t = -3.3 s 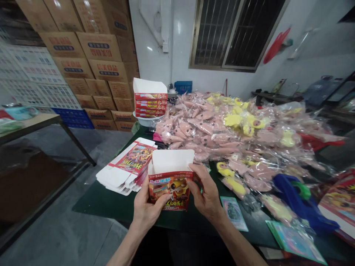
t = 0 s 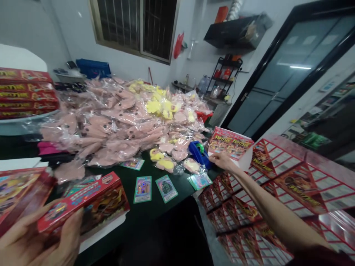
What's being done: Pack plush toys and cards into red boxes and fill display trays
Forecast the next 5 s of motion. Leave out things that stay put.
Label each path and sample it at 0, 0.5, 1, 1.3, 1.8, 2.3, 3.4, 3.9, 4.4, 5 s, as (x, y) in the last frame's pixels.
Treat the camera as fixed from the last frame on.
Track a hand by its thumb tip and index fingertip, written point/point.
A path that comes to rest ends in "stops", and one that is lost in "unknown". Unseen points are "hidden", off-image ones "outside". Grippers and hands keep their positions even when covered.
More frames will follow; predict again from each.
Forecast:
red printed toy box: hidden hidden (94, 209) (85, 224) (88, 219) (85, 214) (89, 224) (90, 220) (91, 230) (94, 232)
bagged pink plush toy: hidden hidden hidden hidden hidden hidden (120, 146) (129, 117) (109, 142) (68, 194)

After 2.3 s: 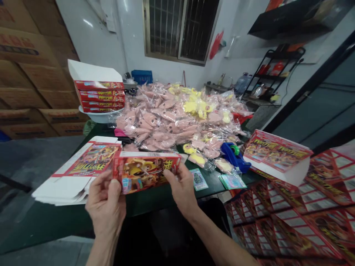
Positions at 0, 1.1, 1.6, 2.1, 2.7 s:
red printed toy box: (149, 173) (148, 182) (148, 180) (150, 186) (151, 187)
bagged pink plush toy: hidden (163, 135) (176, 111) (165, 128) (146, 155)
left hand: (117, 179)/(110, 171) (149, 192)/(147, 185) (151, 185)/(149, 176) (154, 185)/(153, 178) (156, 187)/(153, 182)
right hand: (166, 170)/(165, 167) (157, 130)/(158, 128) (179, 110)/(183, 107) unknown

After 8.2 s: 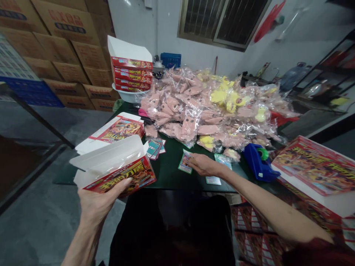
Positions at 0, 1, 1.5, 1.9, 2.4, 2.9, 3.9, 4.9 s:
red printed toy box: (118, 171) (174, 164) (174, 166) (170, 161) (170, 158) (172, 162) (171, 163) hidden
green-edged trading card: (186, 161) (194, 148) (179, 156) hidden hidden hidden hidden hidden
left hand: (128, 176)/(116, 166) (174, 173)/(170, 161) (178, 178)/(170, 162) (176, 175)/(164, 150) (164, 158)/(162, 149) (160, 148)/(157, 145) (163, 162)/(165, 156) unknown
right hand: (187, 165)/(189, 168) (210, 144)/(204, 142) (184, 156)/(183, 157) (178, 169)/(171, 156) (185, 152)/(188, 142) (191, 157)/(190, 146) (188, 170)/(185, 159) (280, 162)/(278, 166)

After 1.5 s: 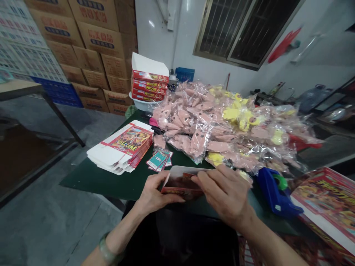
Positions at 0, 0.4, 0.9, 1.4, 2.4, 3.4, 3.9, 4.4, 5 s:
red printed toy box: (182, 185) (178, 180) (179, 176) (181, 182) (180, 183) hidden hidden (172, 171) (177, 175)
left hand: (185, 200)/(178, 180) (184, 197)/(174, 166) (173, 176)/(172, 165) (170, 165)/(168, 162) (172, 181)/(175, 174) unknown
right hand: (196, 179)/(194, 179) (187, 191)/(180, 175) (195, 171)/(199, 160) (201, 178)/(202, 167) (197, 193)/(196, 181) (304, 197)/(301, 201) (299, 195)/(294, 194) (288, 206)/(286, 207) (184, 174)/(204, 157)

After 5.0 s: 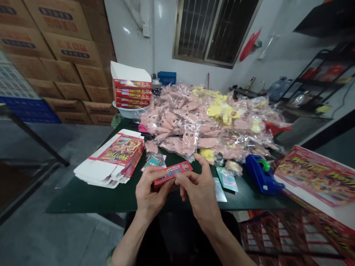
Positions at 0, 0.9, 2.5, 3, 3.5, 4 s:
red printed toy box: (172, 177) (251, 199) hidden hidden hidden hidden
red printed toy box: (115, 153) (115, 153) (115, 153) (113, 160) (155, 176) (160, 167)
left hand: (171, 179)/(166, 176) (226, 202)/(228, 172) (196, 175)/(199, 163) (120, 172)/(120, 158) (150, 179)/(143, 166) (158, 175)/(153, 168)
right hand: (179, 174)/(195, 155) (262, 206)/(252, 186) (221, 158)/(220, 162) (120, 138)/(123, 134) (134, 161)/(139, 167) (176, 160)/(181, 150)

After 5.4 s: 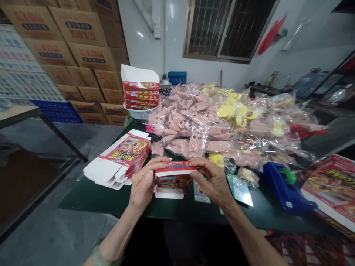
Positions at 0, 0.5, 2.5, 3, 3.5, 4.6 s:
red printed toy box: (173, 179) (174, 181) (174, 177) (169, 187) (169, 183) (168, 184)
left hand: (157, 171)/(167, 167) (165, 171)/(168, 172) (172, 170)/(158, 156) (172, 178)/(162, 166) (170, 179)/(178, 170) (171, 188)/(166, 183)
right hand: (192, 172)/(188, 167) (192, 171)/(186, 168) (309, 199)/(305, 199) (181, 177)/(181, 191) (175, 177)/(178, 195) (222, 164)/(223, 152)

